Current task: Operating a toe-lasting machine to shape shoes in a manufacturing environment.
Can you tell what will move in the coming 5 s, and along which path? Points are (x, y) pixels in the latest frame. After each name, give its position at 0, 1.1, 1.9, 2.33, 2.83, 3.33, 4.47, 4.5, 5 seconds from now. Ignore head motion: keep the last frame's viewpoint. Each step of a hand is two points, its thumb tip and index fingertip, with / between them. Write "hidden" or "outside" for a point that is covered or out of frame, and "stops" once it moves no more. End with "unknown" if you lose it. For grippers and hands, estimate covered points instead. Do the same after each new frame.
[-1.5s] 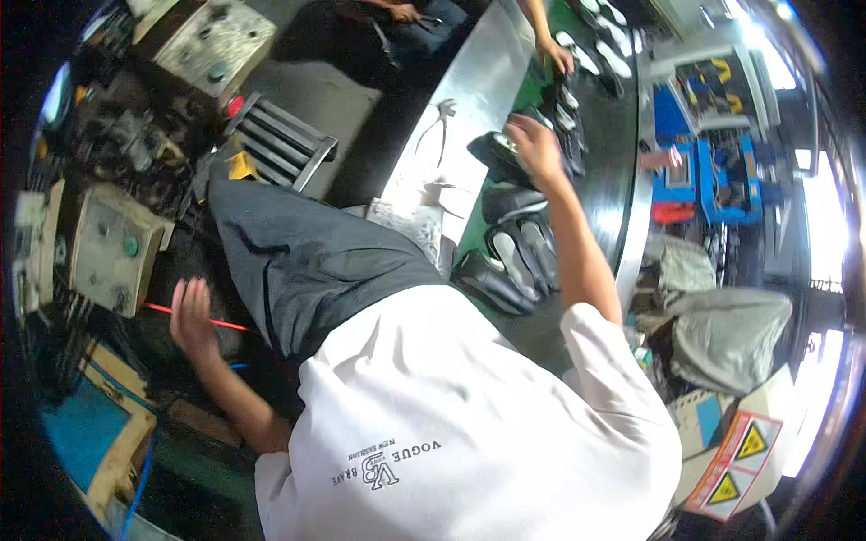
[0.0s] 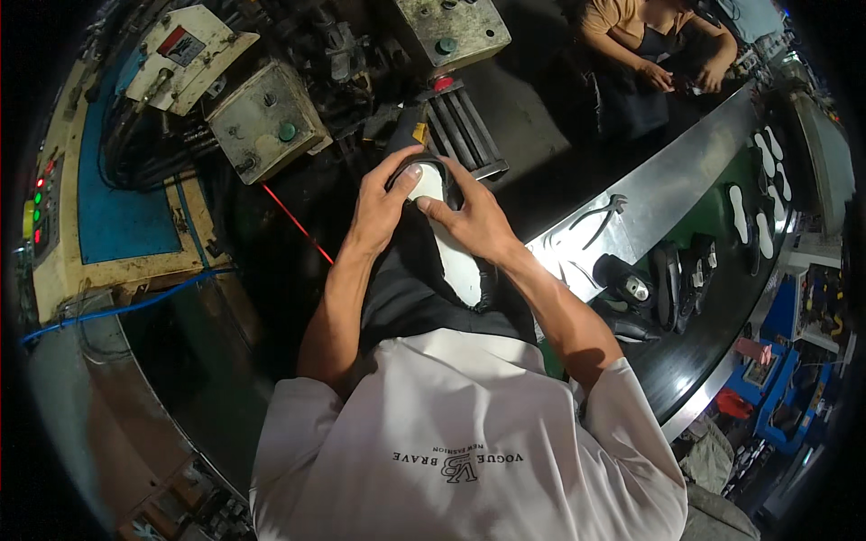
black shoe with white insole: hidden hidden (320, 8) (320, 8) (330, 5) (240, 60) (307, 150) (310, 147) (309, 129)
black shoe with white insole: (448, 233) (462, 232) (449, 217) (444, 209) (439, 32) outside outside outside outside
left hand: (416, 168)/(425, 152) (416, 181)/(430, 162) (426, 175)/(416, 163) (428, 153)/(435, 170) (310, 1)/outside (270, 115)/(203, 80) (294, 181)/(289, 149) (295, 178)/(291, 146) (295, 163)/(291, 132)
right hand: (424, 204)/(444, 159) (442, 199)/(459, 165) (455, 287)/(446, 234) (474, 281)/(445, 247) (450, 126)/(439, 74) (333, 34)/outside outside outside outside

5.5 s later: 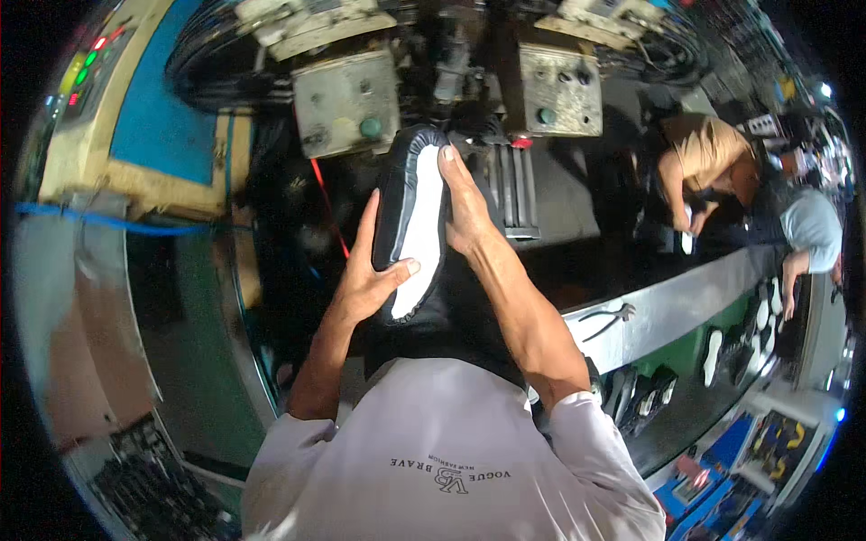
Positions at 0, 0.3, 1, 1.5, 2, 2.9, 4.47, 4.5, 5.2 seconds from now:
black shoe with white insole: (411, 223) (319, 294) hidden hidden hidden hidden hidden hidden hidden
black shoe with white insole: outside outside outside outside outside outside (453, 35) (439, 40) (345, 192)
black shoe with white insole: (575, 426) (575, 426) (575, 426) (575, 426) (578, 434) (490, 293) (535, 54) (525, 40) (471, 17)
left hand: (414, 262)/(380, 193) (318, 308)/(297, 288) (366, 182)/(375, 171) (495, 260)/(506, 249) (526, 329)/(544, 308) (471, 209)/(479, 199) (427, 52)/(430, 25) (408, 64)/(415, 31) (342, 260)/(318, 187)
right hand: (444, 148)/(426, 137) (384, 212)/(377, 198) (632, 308)/(634, 297) (534, 460)/(566, 448) (542, 445)/(568, 429) (472, 292)/(501, 268) (514, 157)/(516, 91) (506, 136)/(505, 69) (463, 78)/(458, 34)

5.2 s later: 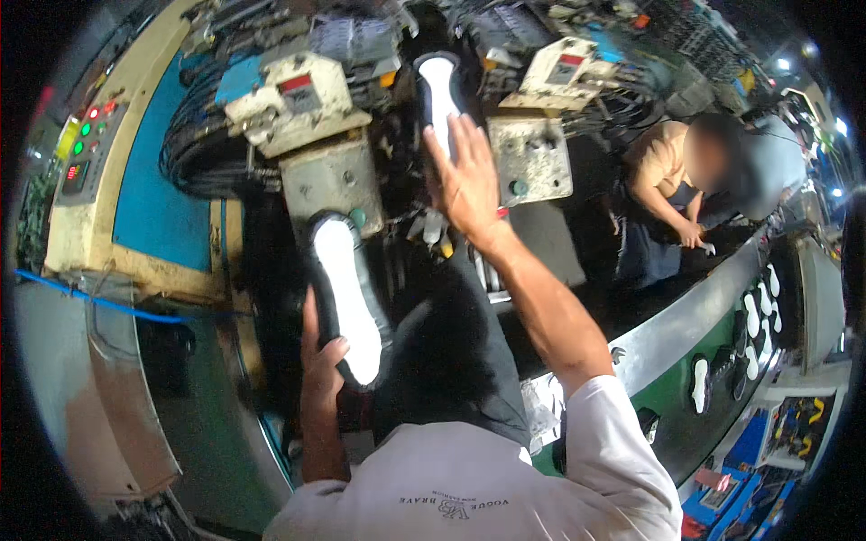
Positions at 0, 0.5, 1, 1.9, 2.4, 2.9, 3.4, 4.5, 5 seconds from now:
black shoe with white insole: (346, 298) (384, 222) (409, 240) (497, 384) (494, 388) (459, 370) (209, 390) hidden hidden
black shoe with white insole: (440, 108) (427, 67) (423, 71) hidden hidden hidden hidden hidden (569, 188)
black shoe with white insole: (567, 426) (567, 426) (567, 426) (567, 426) (567, 426) hidden hidden (557, 434) (480, 358)
left hand: (348, 351)/(318, 283) (374, 301)/(352, 255) (409, 306)/(366, 243) (458, 328)/(463, 301) (449, 314)/(464, 302) (463, 375)/(445, 326) (224, 403)/(209, 396) (543, 381)/(557, 351) (502, 320)/(508, 295)
right hand: (438, 170)/(430, 128) (427, 81)/(415, 53) (409, 83)/(408, 51) (453, 349)/(470, 305) (452, 353)/(470, 310) (492, 288)/(469, 276) (465, 320)/(458, 311) (579, 443)/(571, 432) (498, 343)/(515, 302)

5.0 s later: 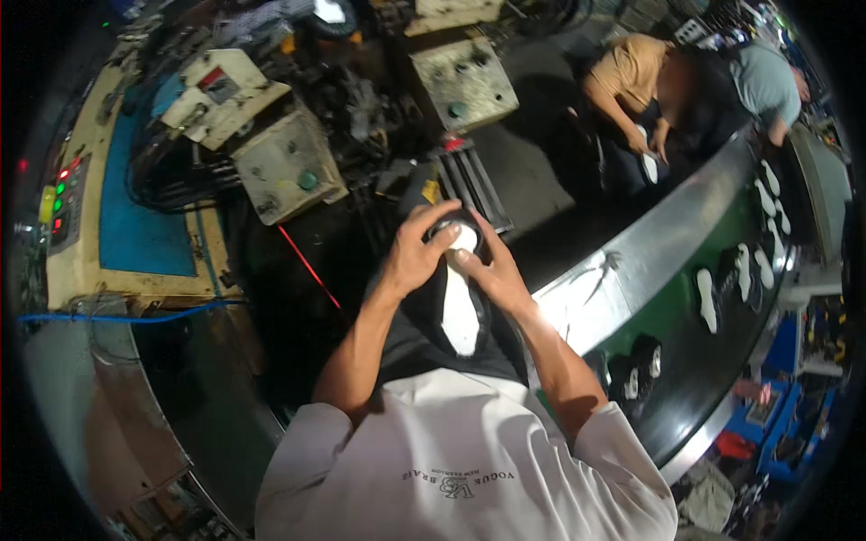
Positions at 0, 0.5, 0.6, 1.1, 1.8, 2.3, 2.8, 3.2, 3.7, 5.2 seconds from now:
black shoe with white insole: (329, 14) (329, 14) (329, 14) (329, 14) outside (251, 259) (273, 200) (265, 157) (244, 263) hidden
black shoe with white insole: (460, 287) (447, 296) (446, 292) (443, 269) (370, 41) (338, 51) (326, 35) (324, 18) (312, 3) (325, 9)
left hand: (453, 230)/(454, 204) (423, 236)/(432, 219) (422, 230)/(431, 216) (412, 223)/(414, 218) (300, 107)/(310, 93) (250, 278)/(301, 265) (324, 261)/(281, 217) (311, 232)/(269, 184) (303, 283)/(272, 271) (472, 468)/(454, 457)
right hand: (457, 256)/(471, 214) (430, 251)/(441, 218) (429, 253)/(445, 216) (465, 338)/(436, 307) (399, 139)/(370, 86) (349, 121)/(333, 77) (341, 87)/(325, 47) (326, 45)/(311, 14) (343, 42)/(320, 11) (430, 243)/(418, 242)

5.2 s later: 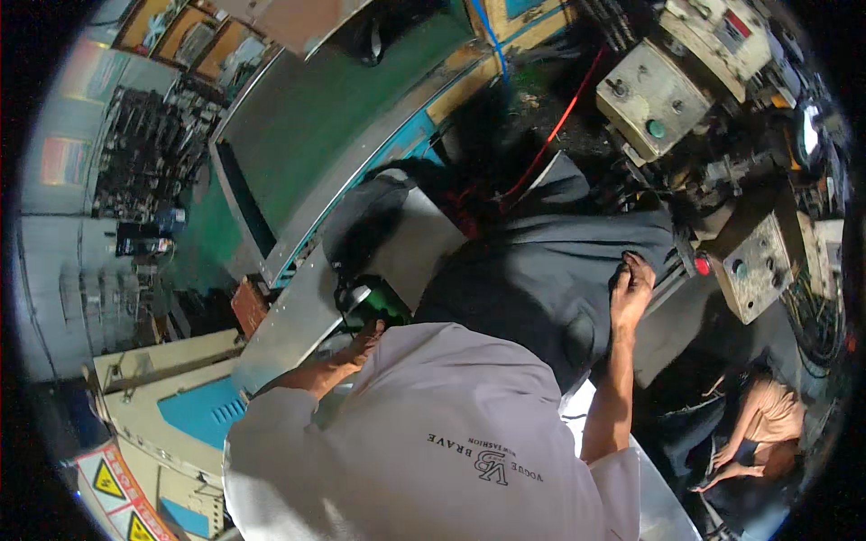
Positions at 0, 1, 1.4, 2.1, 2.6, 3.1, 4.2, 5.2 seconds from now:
black shoe with white insole: hidden (586, 172) (625, 280) (610, 283) (614, 285) (624, 294) (623, 287) (616, 304)
left hand: (383, 355)/(390, 333) (567, 185)/(576, 135) (613, 271)/(620, 265) (602, 268)/(620, 266) (609, 261)/(639, 257) (663, 268)/(673, 256) (653, 254)/(671, 251) (654, 268)/(666, 261)
right hand: (630, 271)/(628, 257) (558, 219)/(624, 177) (632, 307)/(641, 302) (621, 318)/(624, 301) (618, 320)/(619, 303) (640, 287)/(675, 282) (654, 306)/(674, 283) (654, 294)/(673, 272)

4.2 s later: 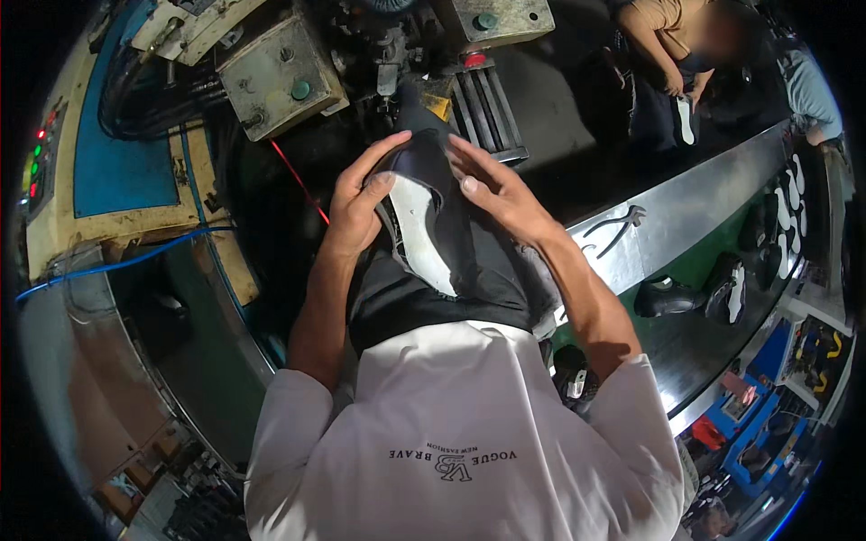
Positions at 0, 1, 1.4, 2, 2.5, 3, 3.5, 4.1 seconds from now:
black shoe with white insole: outside outside outside outside outside (326, 51) (314, 230) (365, 216)
black shoe with white insole: (425, 216) (447, 220) (445, 217) (448, 189) (482, 168) outside outside outside
left hand: (396, 171)/(407, 138) (418, 167)/(425, 137) (435, 173)/(429, 148) (411, 142)/(406, 128) (372, 72)/(376, 71) (280, 27)/(319, 9) (251, 221)/(314, 199) (313, 179)/(362, 176)
right hand: (454, 190)/(449, 137) (446, 177)/(440, 129) (436, 188)/(456, 143) (475, 268)/(444, 228) (494, 255)/(482, 211) (412, 21)/outside (361, 20)/outside outside

